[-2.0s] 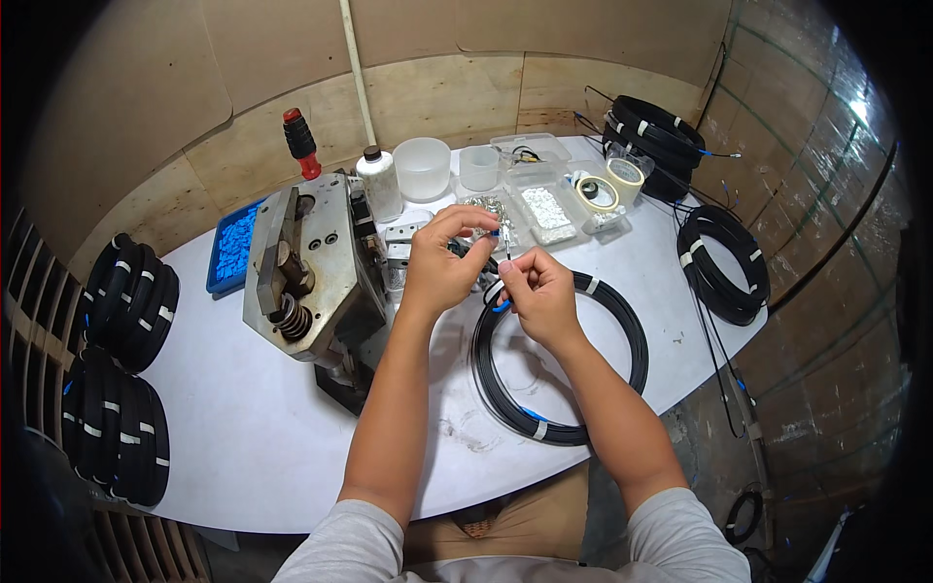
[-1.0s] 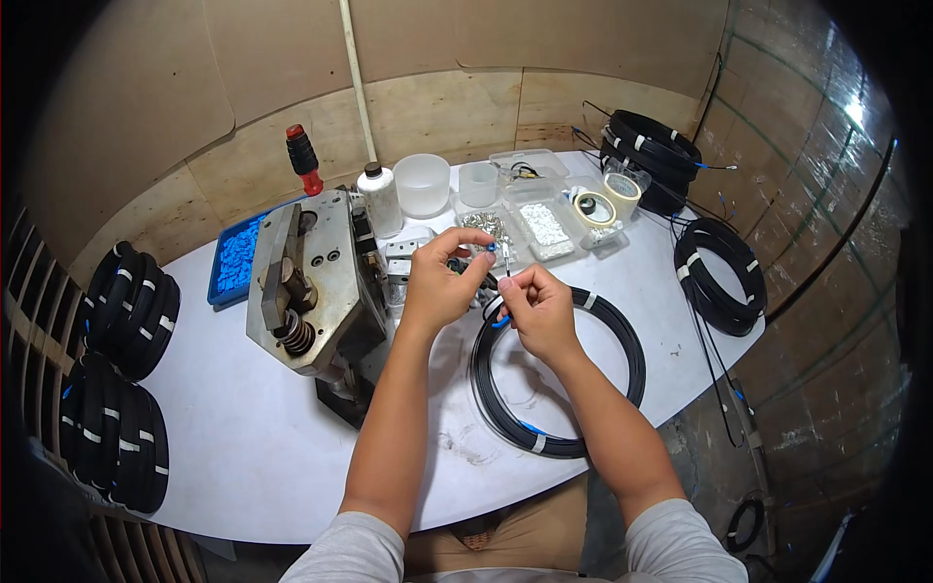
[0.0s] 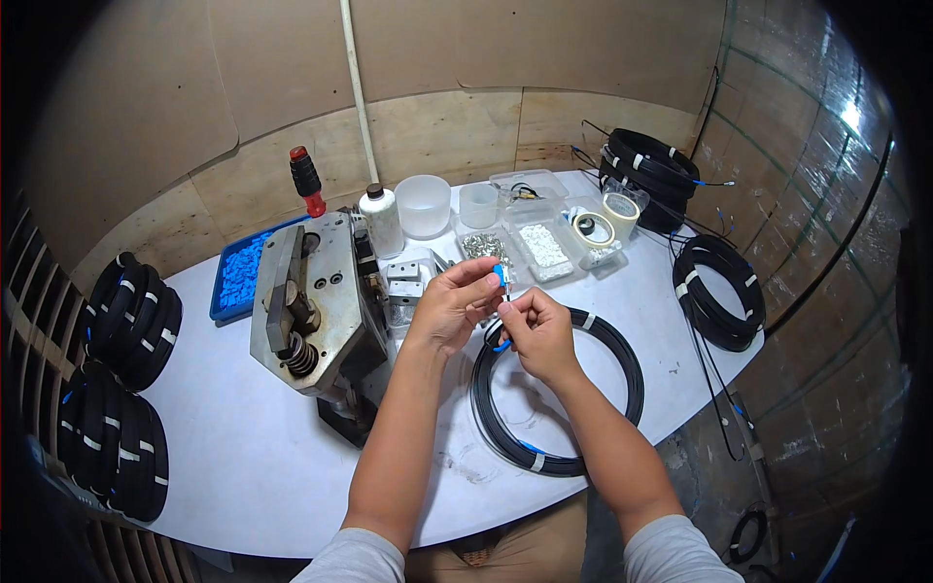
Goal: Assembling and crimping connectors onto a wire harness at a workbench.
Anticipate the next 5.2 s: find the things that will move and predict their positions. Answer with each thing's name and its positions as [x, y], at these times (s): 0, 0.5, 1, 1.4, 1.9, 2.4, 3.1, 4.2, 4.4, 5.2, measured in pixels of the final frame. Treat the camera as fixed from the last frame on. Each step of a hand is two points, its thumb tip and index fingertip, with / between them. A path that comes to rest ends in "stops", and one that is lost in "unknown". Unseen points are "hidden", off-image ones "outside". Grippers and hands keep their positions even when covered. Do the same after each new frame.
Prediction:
left hand: [493, 276]/[493, 262] [477, 267]/[485, 268] [479, 267]/[487, 270] stops

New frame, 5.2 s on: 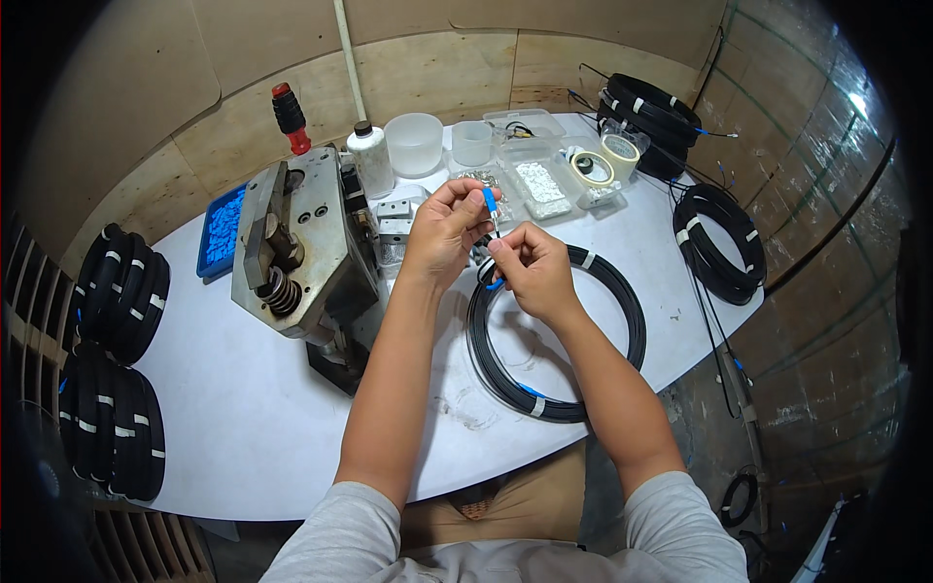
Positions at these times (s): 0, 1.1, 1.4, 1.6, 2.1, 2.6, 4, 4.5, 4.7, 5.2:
blue connector housing: [488, 198] [492, 197] [495, 199] [489, 199] [492, 209] [500, 221] [488, 209] [493, 212] [497, 214] [502, 214]
left hand: [477, 192]/[480, 187] [486, 201]/[491, 184] [488, 203]/[493, 188] [484, 202]/[489, 185] [486, 208]/[493, 197] [493, 221]/[498, 211] [477, 204]/[495, 207] [482, 204]/[500, 210] [487, 208]/[505, 216] [493, 207]/[512, 215]
right hand: [491, 245]/[498, 257] [478, 269]/[470, 248] [474, 266]/[469, 250] [475, 264]/[468, 257] [492, 244]/[479, 245] [497, 242]/[483, 249] [493, 242]/[482, 256] [494, 244]/[485, 259] [496, 243]/[486, 257] [502, 238]/[492, 252]

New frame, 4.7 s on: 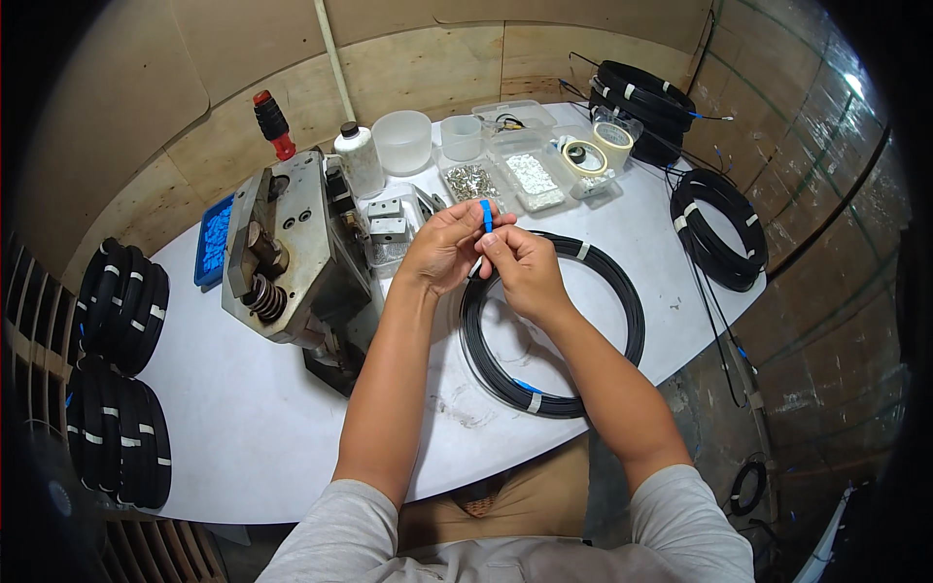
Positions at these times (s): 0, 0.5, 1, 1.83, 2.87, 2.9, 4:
blue connector housing: [485, 208] [491, 208] [487, 205] [451, 181] [472, 187] stops
end of coiled black cable: [490, 238] [496, 234] [493, 231] [472, 225] [482, 230] stops
left hand: [475, 202]/[494, 209] [480, 201]/[501, 209] [475, 199]/[496, 205] [434, 176]/[457, 173] [454, 182]/[477, 181] [456, 182]/[479, 182] [460, 188]/[478, 184]

